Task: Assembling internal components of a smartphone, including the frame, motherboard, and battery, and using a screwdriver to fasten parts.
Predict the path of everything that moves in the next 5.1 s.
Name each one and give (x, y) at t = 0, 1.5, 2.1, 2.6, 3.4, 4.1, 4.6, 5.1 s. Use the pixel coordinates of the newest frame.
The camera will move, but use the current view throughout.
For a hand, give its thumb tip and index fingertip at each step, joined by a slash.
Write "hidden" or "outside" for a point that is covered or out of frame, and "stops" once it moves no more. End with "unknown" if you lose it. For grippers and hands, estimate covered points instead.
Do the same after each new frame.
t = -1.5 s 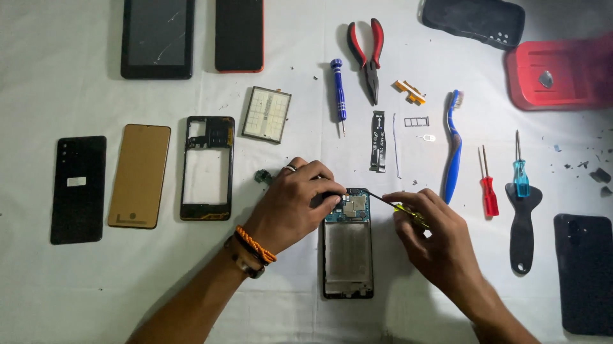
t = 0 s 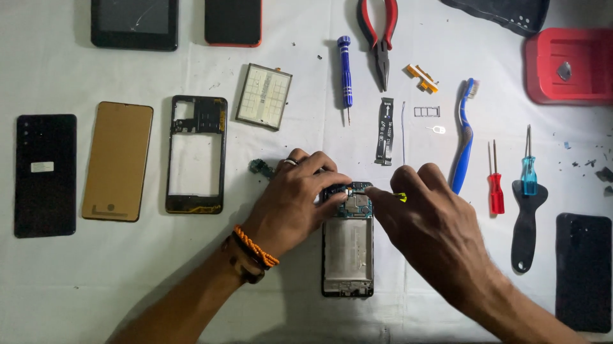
yellow-handled screwdriver: (395, 196) hidden (480, 205) (484, 214) (483, 210) (484, 206) (488, 236) (461, 275)
left hand: (350, 198)/(349, 181) (344, 197)/(352, 182) (340, 204)/(342, 191) (340, 200)/(341, 188) (337, 201)/(341, 186) (335, 199)/(341, 184) (374, 220)/(369, 209) (396, 255)/(393, 244)
right hand: (392, 202)/(381, 201) (382, 196)/(374, 186) (477, 208)/(487, 205) (483, 222)/(493, 214) (478, 210)/(484, 202) (474, 206)/(483, 197) (482, 236)/(490, 227) (454, 272)/(460, 268)

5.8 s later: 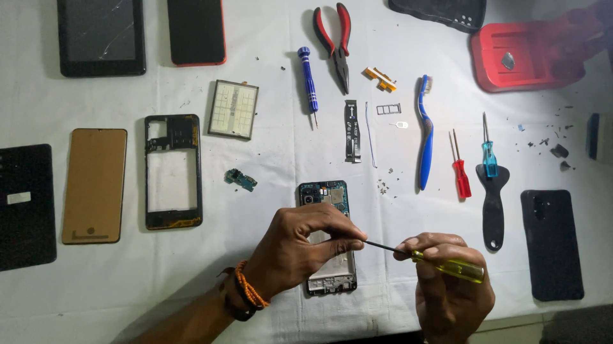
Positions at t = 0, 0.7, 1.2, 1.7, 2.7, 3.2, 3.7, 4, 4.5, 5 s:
yellow-handled screwdriver: (427, 260) (427, 261) (430, 263) (428, 266) (376, 200) (355, 192) (352, 192) (340, 185) (331, 184) (328, 183)
left hand: (362, 249)/(364, 237) (363, 248)/(364, 236) (361, 248)/(364, 240) (362, 248)/(364, 242) (305, 205)/(311, 183) (309, 202)/(307, 192) (308, 203)/(306, 191) (314, 202)/(306, 194) (308, 197)/(308, 190) (323, 195)/(320, 186)
right hand: (423, 258)/(428, 255) (421, 258)/(428, 256) (423, 260)/(430, 258) (422, 265)/(424, 262) (363, 204)/(365, 199) (341, 195)/(340, 188) (337, 199)/(335, 190) (330, 194)/(325, 186) (323, 193)/(324, 185) (316, 192)/(326, 178)

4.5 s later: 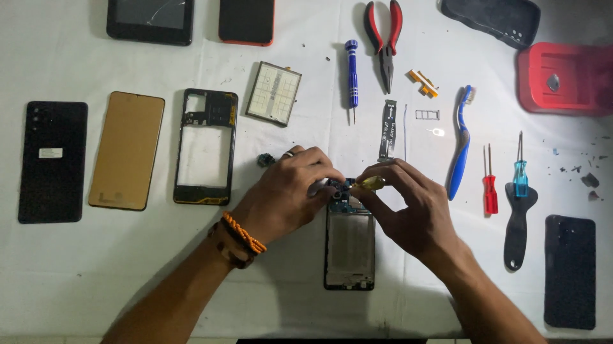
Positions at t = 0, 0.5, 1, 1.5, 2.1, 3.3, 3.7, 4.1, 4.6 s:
yellow-handled screwdriver: (367, 183) (369, 183) (371, 188) (373, 192) stops
left hand: (340, 192)/(340, 185) (359, 192)/(356, 183) (367, 196)/(366, 181) (370, 197)/(369, 187) (364, 192)/(367, 189) (366, 193)/(368, 181) (365, 191)/(365, 185) (367, 189)/(366, 188) (362, 187)/(370, 188)
right hand: (357, 190)/(360, 182) (350, 188)/(364, 176) (361, 187)/(368, 173) (361, 190)/(365, 176) (364, 186)/(359, 175) (366, 185)/(372, 172) (366, 185)/(363, 172) (362, 188)/(367, 175) (361, 187)/(369, 177)

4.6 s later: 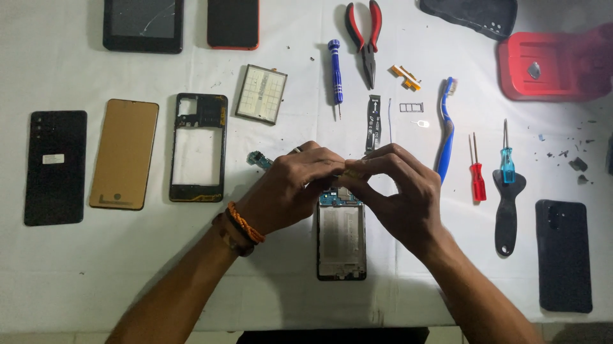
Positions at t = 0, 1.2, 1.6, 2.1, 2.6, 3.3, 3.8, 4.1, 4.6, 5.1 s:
yellow-handled screwdriver: (350, 173) (354, 172) (438, 162) (459, 178) (465, 182) stops
silver phone battery: (261, 95) (261, 95) (261, 95) (261, 95) (258, 96) (254, 73) (332, 153) (353, 202) (353, 228) (345, 242)
left hand: (345, 177)/(353, 177) (346, 180)/(356, 168) (321, 167)/(333, 155) (306, 160)/(321, 154) (258, 119)/(246, 99) (254, 95)/(246, 105) (322, 169)/(316, 159) (337, 218)/(326, 182) (328, 289)/(321, 224) (329, 287)/(321, 224)
right hand: (344, 176)/(350, 166) (357, 166)/(363, 154) (443, 138)/(455, 127) (456, 152)/(465, 153) (468, 139)/(471, 141) (494, 121)/(486, 129) (404, 160)/(402, 138) (369, 193)/(360, 177) (371, 220)/(368, 213) (363, 231)/(361, 218)

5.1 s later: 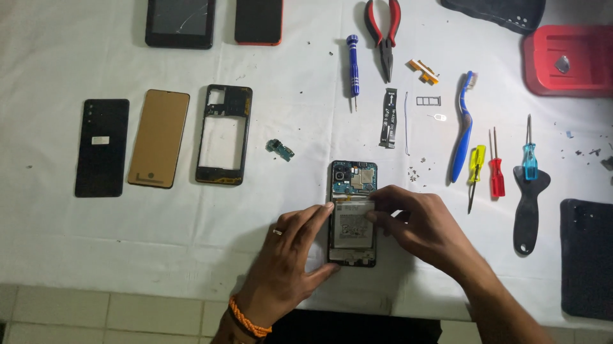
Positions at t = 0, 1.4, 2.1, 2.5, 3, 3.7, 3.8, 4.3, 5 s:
left hand: (336, 269)/(329, 206) (338, 267)/(337, 201) (339, 268)/(339, 195) (341, 269)/(339, 195) (342, 267)/(337, 205) (340, 261)/(338, 196) (340, 260)/(336, 201) (279, 194)/(266, 172) (284, 162)/(275, 124)
right hand: (371, 216)/(371, 205) (360, 206)/(350, 191) (360, 209)/(348, 191) (355, 209)/(348, 194) (360, 219)/(354, 211) (359, 213)/(348, 197) (360, 219)/(349, 205) (378, 231)/(363, 226) (409, 233)/(395, 233)

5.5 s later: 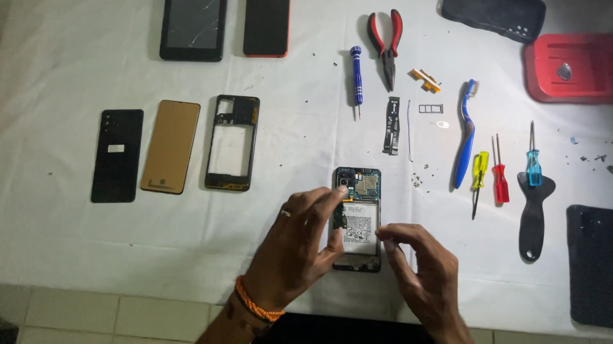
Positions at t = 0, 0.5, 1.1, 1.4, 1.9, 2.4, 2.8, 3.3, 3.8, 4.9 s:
small green circuit board: (339, 216) (361, 246) (366, 254) (362, 261) stops
left hand: (338, 228)/(340, 189) (362, 264)/(360, 227) (359, 262)/(364, 239) (357, 260)/(372, 241) (359, 265)/(364, 243) (342, 267)/(346, 251) (342, 267)/(343, 248) (346, 266)/(347, 252) (350, 262)/(349, 252) (351, 262)/(350, 255)
right hand: (387, 242)/(383, 233) (375, 255)/(372, 245) (364, 277)/(370, 243) (382, 265)/(376, 248) (376, 267)/(372, 255) (377, 266)/(378, 257) (376, 269)/(377, 256) (377, 264)/(377, 251) (376, 271)/(375, 258) (374, 270)/(374, 256)

